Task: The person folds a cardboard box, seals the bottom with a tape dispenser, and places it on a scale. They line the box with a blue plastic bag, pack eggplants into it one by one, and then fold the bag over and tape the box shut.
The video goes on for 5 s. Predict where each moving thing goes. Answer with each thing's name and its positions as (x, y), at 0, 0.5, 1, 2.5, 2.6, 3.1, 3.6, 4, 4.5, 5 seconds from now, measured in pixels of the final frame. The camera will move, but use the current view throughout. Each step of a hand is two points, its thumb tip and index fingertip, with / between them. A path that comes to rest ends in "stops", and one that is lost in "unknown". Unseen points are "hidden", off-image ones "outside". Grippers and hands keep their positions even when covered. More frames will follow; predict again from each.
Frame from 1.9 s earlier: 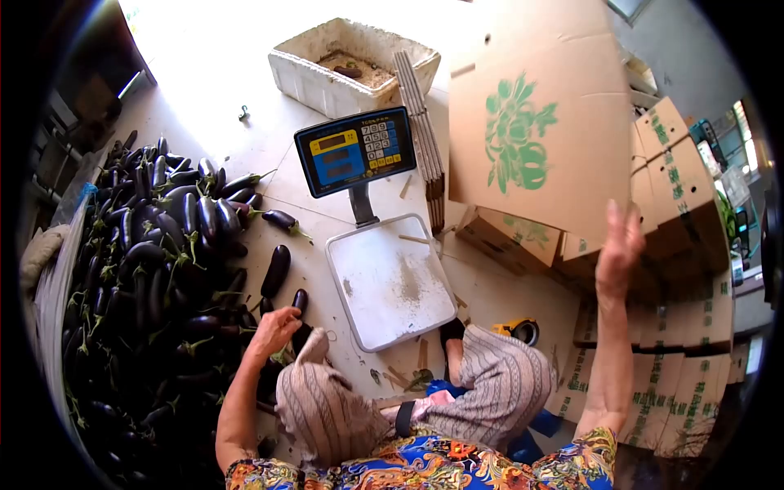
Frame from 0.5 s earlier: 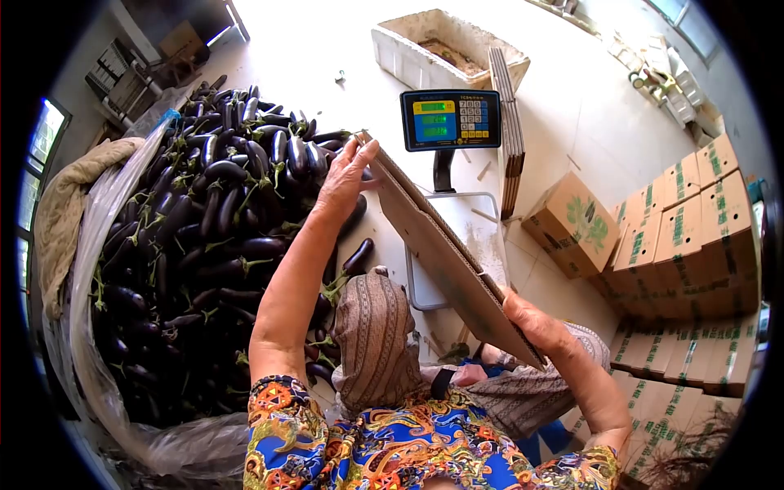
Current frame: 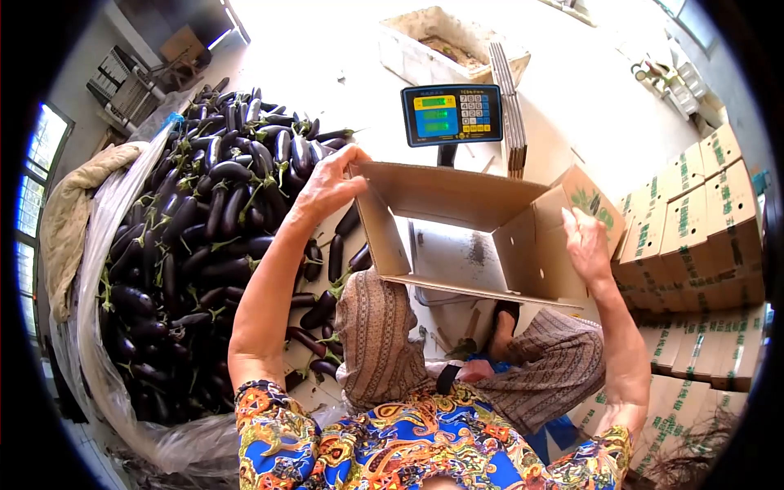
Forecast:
cardboard box with green print: (466, 233) (477, 218) (447, 229) (446, 228) (445, 225) (444, 223) (451, 226) (446, 227) (441, 226) (460, 230)
left hand: (364, 183)/(368, 165) (406, 167)/(386, 168) (424, 190)/(415, 182) (373, 179)/(384, 179) (369, 188)/(380, 188) (371, 157)/(372, 153) (398, 168)/(399, 160) (382, 214)/(374, 209) (352, 192)/(355, 203) (416, 170)/(405, 157)
right hand: (566, 213)/(567, 225) (551, 191)/(552, 196) (497, 220)/(495, 196) (469, 245)/(476, 200) (469, 245)/(474, 201) (472, 247)/(473, 213) (491, 213)/(504, 182) (488, 217)/(499, 185) (487, 217)/(498, 185) (491, 215)/(507, 186)

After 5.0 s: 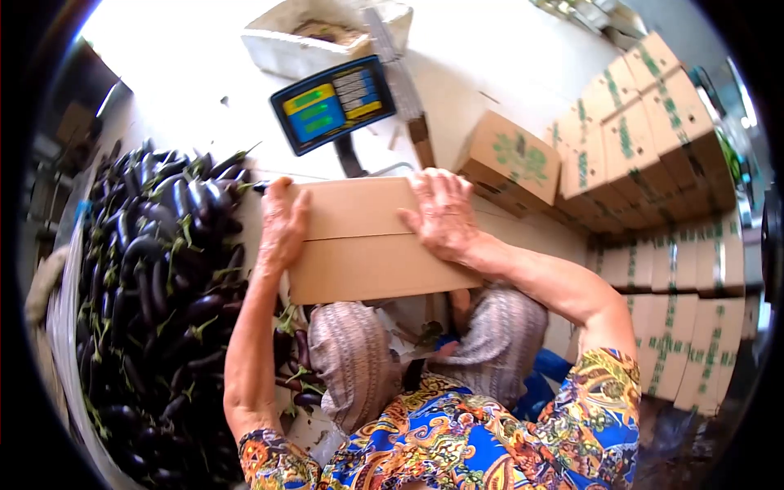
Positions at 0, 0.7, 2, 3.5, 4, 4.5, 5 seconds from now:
cardboard box with green print: (374, 240) (373, 247) (375, 250) (405, 246) stops
yellow tape dispenser: hidden (549, 258) (524, 281) (408, 206) (397, 209) (389, 209) (392, 214)
left hand: (303, 193)/(288, 180) (309, 198)/(300, 190) (333, 172)/(330, 178) (354, 200)/(372, 209) (331, 194)/(350, 203) (335, 202)/(348, 216) (225, 237)/(229, 247)
right hand: (402, 212)/(411, 173) (439, 179)/(452, 173) (535, 283)/(541, 274) (411, 241)/(415, 186) (400, 243)/(403, 191) (394, 244)/(396, 190) (402, 250)/(400, 190)

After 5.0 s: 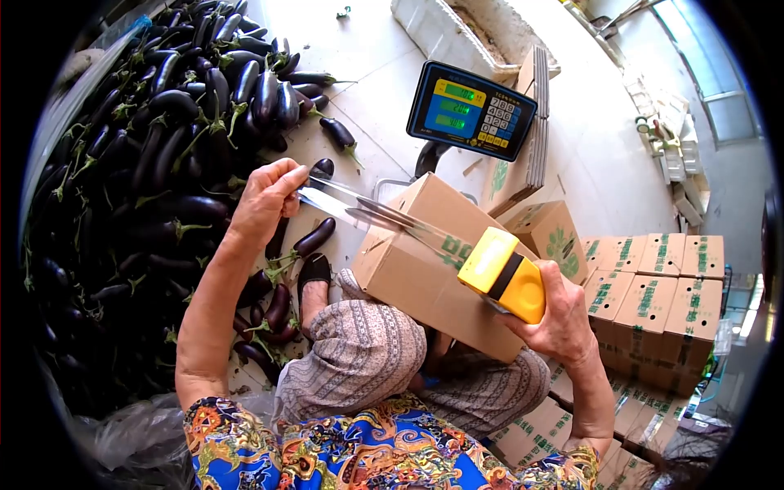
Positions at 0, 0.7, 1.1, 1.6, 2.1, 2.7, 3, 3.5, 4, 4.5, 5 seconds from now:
yellow tape dispenser: (503, 276) (517, 269) (526, 272) (515, 271) (504, 263) (505, 269) (499, 270) (499, 270) (504, 270) (493, 266) (559, 333)
left hand: (305, 168)/(302, 182) (308, 141)/(325, 152) (365, 177)/(369, 196) (311, 174)/(313, 192) (332, 190)/(331, 203) (335, 186)/(335, 200) (371, 214)/(367, 218) (381, 190)/(380, 180) (425, 142)/(446, 158) (459, 198)/(446, 160) (454, 199)/(451, 164)
right hand: (497, 314)/(529, 265) (507, 300)/(534, 260) (521, 301)/(545, 263) (510, 300)/(535, 261) (502, 294)/(526, 256) (504, 301)/(528, 261) (501, 301)/(523, 260) (501, 299)/(522, 261) (500, 303)/(527, 263) (504, 298)/(529, 263) (557, 352)/(578, 329)

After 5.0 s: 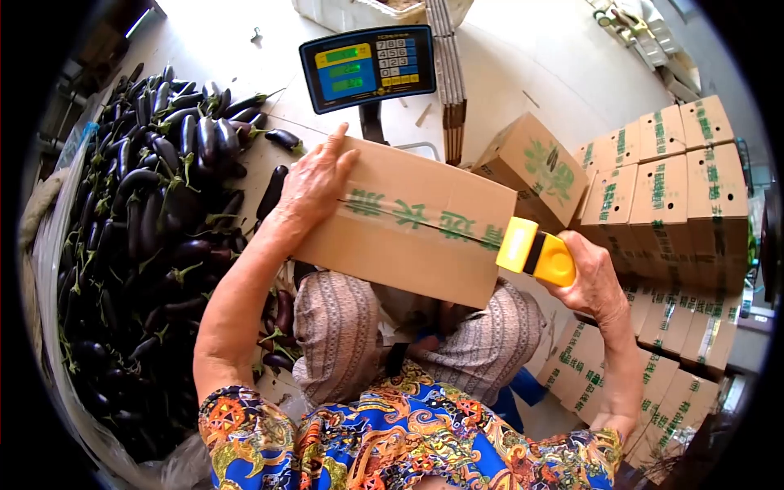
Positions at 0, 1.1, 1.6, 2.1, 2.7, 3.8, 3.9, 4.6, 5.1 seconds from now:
cardboard box with green print: (402, 223) (408, 227) (409, 226) (412, 224) (418, 219) (424, 216) (426, 216) (416, 216) (364, 214)
yellow tape dispenser: (535, 254) (524, 265) (528, 265) (511, 268) (525, 259) (467, 262) (481, 257) (533, 258) (533, 258)
left hand: (351, 153)/(341, 123) (436, 165)/(429, 151) (441, 178)/(425, 149) (438, 182)/(430, 148) (437, 182)/(433, 146) (433, 177)/(432, 145) (431, 178)/(432, 145) (428, 164)/(424, 136) (280, 147)/(280, 155)
right hand: (542, 277)/(559, 241) (535, 280)/(550, 249) (541, 284)/(555, 252) (513, 277)/(528, 254) (495, 254)/(496, 244) (453, 256)/(455, 247) (483, 268)/(488, 254) (475, 203)/(473, 194) (450, 210)/(439, 215)

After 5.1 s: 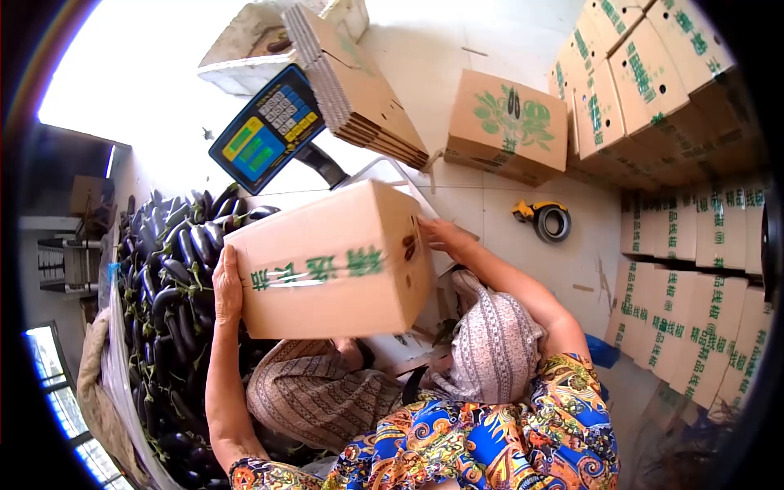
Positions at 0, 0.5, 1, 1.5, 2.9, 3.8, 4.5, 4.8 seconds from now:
cardboard box with green print: (328, 263) (325, 347) (373, 287) (372, 282) (385, 293) (377, 329) stops
blue plastic bag: hidden hidden hidden hidden (541, 337) (601, 364) (458, 242) (400, 236)
left hand: (226, 247)/(239, 247) (222, 276)/(237, 266) (302, 276)/(295, 263) (279, 281)/(273, 273) (429, 395)/(433, 365) (544, 429)/(546, 344) (295, 271)/(306, 262) (320, 257)/(326, 236)
right hand: (417, 217)/(414, 224) (372, 386)/(358, 359) (346, 362)/(342, 328) (435, 217)/(441, 213) (542, 350)/(547, 349) (629, 369)/(629, 346) unknown

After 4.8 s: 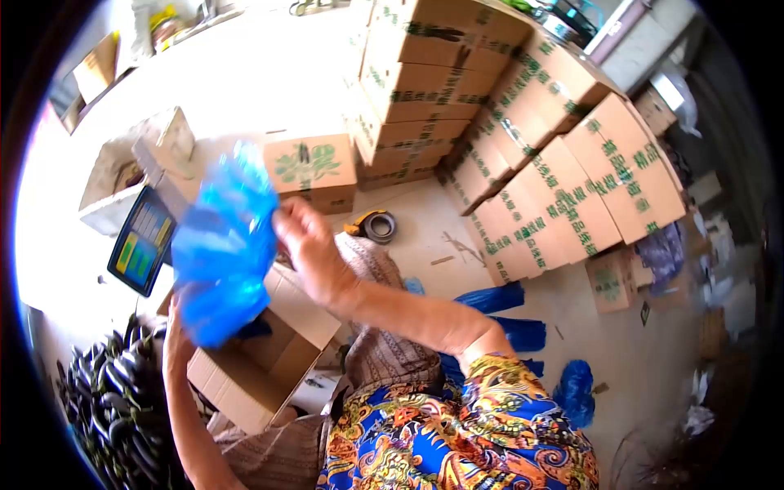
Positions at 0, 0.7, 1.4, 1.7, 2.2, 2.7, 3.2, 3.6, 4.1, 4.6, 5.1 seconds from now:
blue plastic bag: (224, 251) (238, 315) (254, 335) (264, 346) (251, 365) (230, 349) (221, 343) (244, 350) (239, 359) (201, 335) (196, 302)
left hand: (199, 310)/(198, 293) (185, 289)/(190, 275) (173, 289)/(184, 281) (193, 289)/(205, 279) (211, 331)/(203, 320) (183, 333)/(180, 325) (147, 356)/(153, 343) (154, 375)/(152, 371) (197, 359)/(196, 347) (145, 378)/(140, 365) (130, 332)/(135, 328)
right hand: (276, 208)/(266, 219) (356, 404)/(345, 401) (369, 390)/(331, 372) (262, 310)/(249, 263) (214, 336)/(225, 320) (233, 279)/(232, 277) (241, 227)/(237, 230) (232, 285)/(239, 278) (230, 312)/(232, 307) (251, 214)/(249, 219) (238, 197)/(240, 204)

